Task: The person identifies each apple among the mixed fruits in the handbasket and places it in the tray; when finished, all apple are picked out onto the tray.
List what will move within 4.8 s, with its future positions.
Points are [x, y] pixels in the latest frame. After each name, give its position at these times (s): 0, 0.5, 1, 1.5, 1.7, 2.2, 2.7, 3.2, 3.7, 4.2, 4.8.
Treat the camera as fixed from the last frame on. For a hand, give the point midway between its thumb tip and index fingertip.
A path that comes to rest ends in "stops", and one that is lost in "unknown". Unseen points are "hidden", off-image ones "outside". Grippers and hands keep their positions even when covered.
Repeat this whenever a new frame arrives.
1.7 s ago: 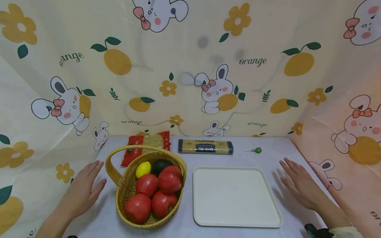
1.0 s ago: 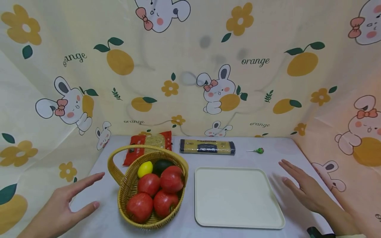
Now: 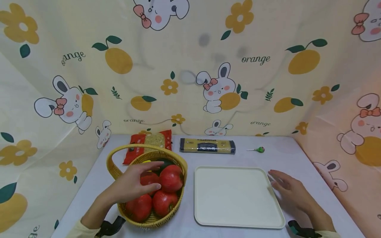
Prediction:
red apple: [171, 178] [171, 178] [170, 178] [168, 176] [165, 179] [176, 186] [209, 187] [234, 183] [249, 180] [253, 181] [256, 179]
left hand: [166, 175] [176, 174] [180, 176] [176, 174] [172, 176] [180, 181] [213, 180] [239, 178] [254, 176] [258, 178] [258, 177]

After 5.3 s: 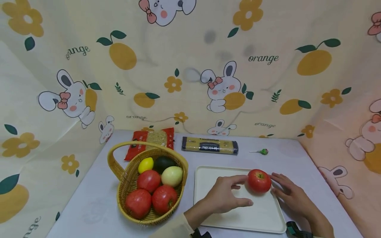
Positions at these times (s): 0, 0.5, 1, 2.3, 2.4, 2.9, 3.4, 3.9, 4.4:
red apple: [164, 199] [164, 199] [164, 199] [165, 197] [165, 195] [170, 190] [193, 196] [213, 198] [230, 201]
left hand: [256, 190] [222, 200] [170, 194] [173, 197] [174, 195] [178, 189] [198, 192] [218, 196] [235, 198]

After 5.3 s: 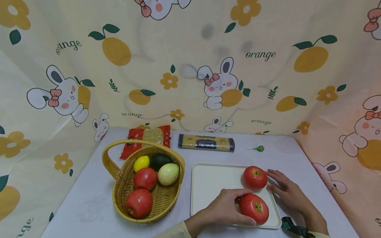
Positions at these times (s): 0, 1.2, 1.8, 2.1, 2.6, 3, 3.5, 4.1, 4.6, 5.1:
red apple: [254, 210] [264, 209] stops
left hand: [259, 205] [268, 205] [261, 205] [247, 215] [205, 212] [163, 203] [142, 199] [154, 199] [157, 200] [151, 200]

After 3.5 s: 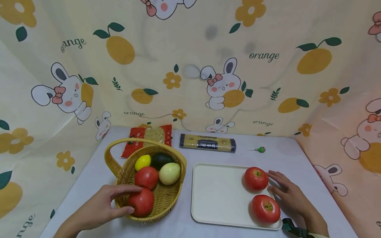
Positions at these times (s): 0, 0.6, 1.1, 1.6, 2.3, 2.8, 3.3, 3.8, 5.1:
red apple: [141, 202] [145, 202] [148, 201] [146, 201] [147, 201] [148, 195] [165, 194] [190, 200] [227, 184]
left hand: [143, 198] [155, 198] [158, 199] [152, 199] [155, 200] [155, 193] [170, 192] [196, 196] [233, 180]

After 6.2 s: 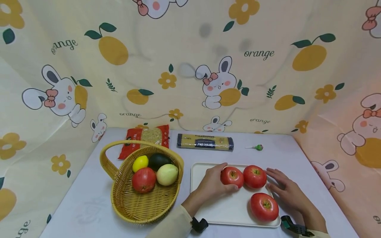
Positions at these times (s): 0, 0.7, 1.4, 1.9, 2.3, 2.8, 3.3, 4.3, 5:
red apple: [144, 180] [144, 180] [144, 180] [144, 180] [144, 180] [144, 180] [144, 181] [149, 183] [184, 199]
left hand: [236, 175] [229, 190] [160, 188] [148, 181] [149, 181] [151, 179] [152, 179] [156, 181] [188, 193]

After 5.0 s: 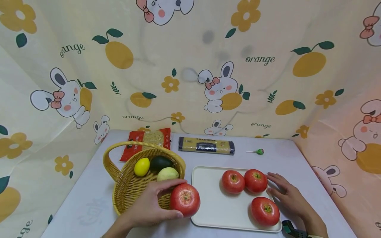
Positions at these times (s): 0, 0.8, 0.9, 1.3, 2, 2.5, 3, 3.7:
red apple: [185, 200] [222, 210] [224, 209] [230, 211] [236, 210] stops
left hand: [189, 195] [227, 207] [230, 206] [237, 208] [241, 207] [238, 206] [222, 200] [122, 149]
right hand: [268, 182] [268, 182] [268, 182] [268, 182] [269, 183] [268, 183] [269, 182] [299, 150]

